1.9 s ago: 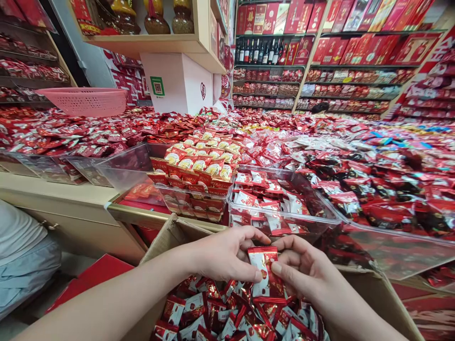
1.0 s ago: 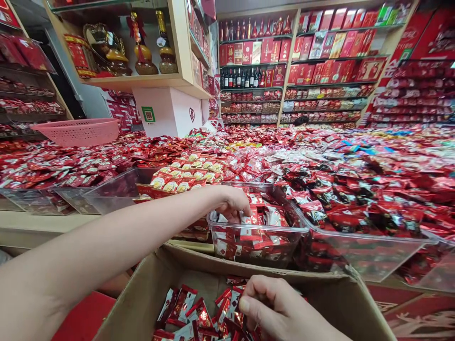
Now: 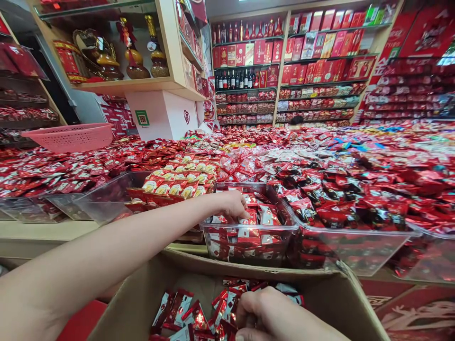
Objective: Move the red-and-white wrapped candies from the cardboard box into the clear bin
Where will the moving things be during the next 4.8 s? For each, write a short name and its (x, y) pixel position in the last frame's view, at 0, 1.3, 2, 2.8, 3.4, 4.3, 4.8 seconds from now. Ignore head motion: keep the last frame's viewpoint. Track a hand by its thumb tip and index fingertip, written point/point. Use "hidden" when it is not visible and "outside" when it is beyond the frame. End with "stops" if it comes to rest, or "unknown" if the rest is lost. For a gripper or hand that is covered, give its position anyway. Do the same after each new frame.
red-and-white wrapped candy: (247, 225) (246, 230) (244, 224) (242, 204) (247, 213) (247, 194) (251, 195)
left hand: (250, 218)/(244, 217) (257, 242)/(250, 239) (251, 233)/(250, 228) (243, 193)/(240, 195) (250, 205)/(247, 207) (246, 183)/(250, 181) (240, 183)/(242, 178)
right hand: outside outside outside outside/(259, 340) (268, 339)/(256, 327) (265, 331)/(261, 321) (253, 301)/(246, 301)

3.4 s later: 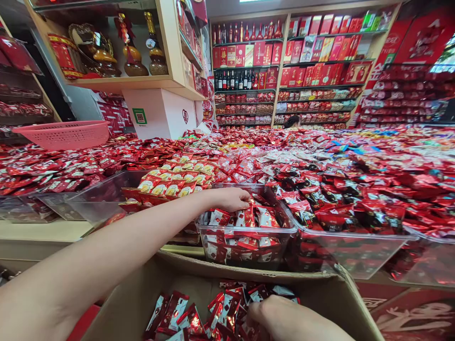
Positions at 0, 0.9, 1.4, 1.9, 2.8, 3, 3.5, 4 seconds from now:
red-and-white wrapped candy: (245, 215) (245, 196) (250, 197) (240, 275) (261, 219) (261, 218) (263, 218) (267, 220)
left hand: (249, 207)/(245, 209) (244, 184)/(248, 182) (239, 185)/(241, 179) (226, 233)/(233, 224) (246, 216)/(244, 212) (247, 230)/(244, 224) (247, 217)/(241, 216) (253, 218)/(248, 218)
right hand: outside/(252, 333) (262, 337)/(258, 326) (250, 306)/(243, 307) (267, 278)/(245, 262) (270, 212)/(269, 215) (272, 211)/(272, 214) (274, 214)/(270, 215) (282, 219)/(284, 228)

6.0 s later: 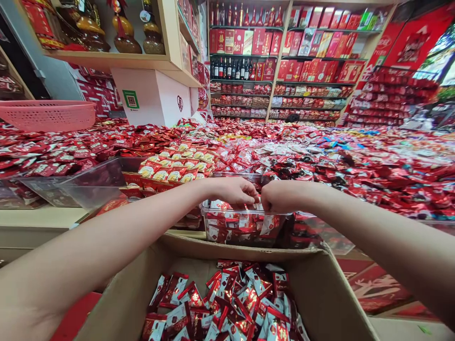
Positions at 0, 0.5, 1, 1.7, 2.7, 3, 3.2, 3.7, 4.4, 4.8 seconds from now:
red-and-white wrapped candy: hidden hidden hidden (262, 192) (261, 196) (262, 196) (262, 193) (262, 196) (239, 195) (240, 194)
left hand: (256, 204)/(258, 205) (231, 186)/(236, 186) (220, 194)/(222, 192) (244, 236)/(249, 228) (248, 237)/(253, 235) (261, 227)/(254, 228) (246, 233)/(251, 229) (243, 237)/(250, 233) (238, 202)/(249, 193) (245, 210)/(253, 204)
right hand: (276, 208)/(272, 216) (261, 191)/(256, 196) (246, 204)/(241, 204) (270, 182)/(265, 183) (268, 186)/(264, 187) (268, 187)/(265, 188) (270, 186)/(266, 185) (270, 186)/(267, 188) (252, 209)/(246, 213) (252, 208)/(249, 210)

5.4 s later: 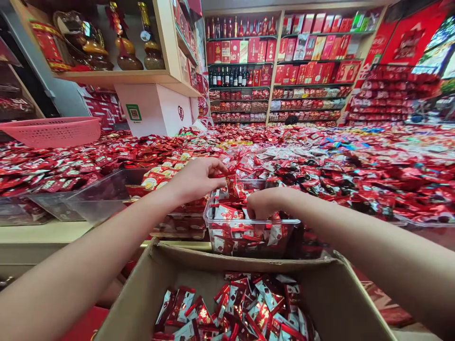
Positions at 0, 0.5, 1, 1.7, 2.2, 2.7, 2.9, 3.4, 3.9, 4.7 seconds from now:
red-and-white wrapped candy: (234, 188) (232, 196) (226, 199) (234, 203) (239, 205) (256, 210) (256, 209) (261, 209) (262, 206) (268, 205)
left hand: (228, 185)/(229, 178) (226, 190)/(227, 184) (225, 193)/(226, 186) (233, 198)/(235, 193) (236, 201)/(237, 198) (253, 219)/(252, 214) (252, 221)/(253, 216) (243, 241)/(246, 231) (254, 246)/(257, 236) unknown
right hand: (258, 238)/(255, 229) (253, 251)/(254, 244) (246, 241)/(252, 243) (250, 242)/(250, 242) (254, 247)/(257, 242) (268, 215)/(268, 217) (266, 219)/(265, 220) (264, 206)/(268, 204) (265, 201)/(270, 201) (269, 196)/(274, 197)

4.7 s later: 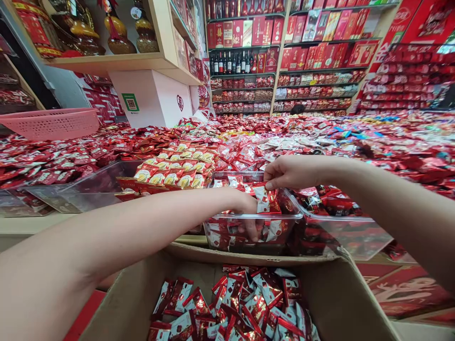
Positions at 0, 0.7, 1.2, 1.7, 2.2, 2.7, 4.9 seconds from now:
right hand: (267, 190)/(273, 190) (268, 187)/(276, 189) (267, 187)/(275, 188) (269, 187)/(275, 189) (263, 215)/(262, 217) (266, 220)/(261, 225) (233, 320)/(225, 318)

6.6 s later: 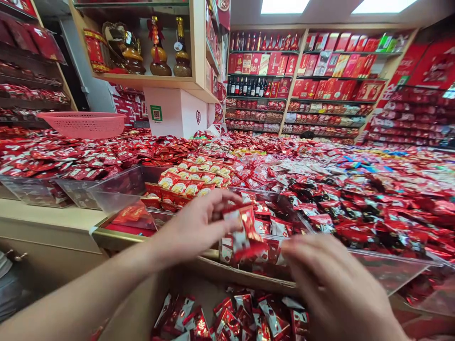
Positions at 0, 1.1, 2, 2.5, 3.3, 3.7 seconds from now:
red-and-white wrapped candy: (243, 231) hidden (250, 212) hidden hidden hidden
right hand: (288, 260)/(275, 247) (269, 211)/(271, 208) (258, 227)/(254, 228) (270, 210)/(267, 212) (271, 218)/(266, 219) (268, 214)/(265, 216)

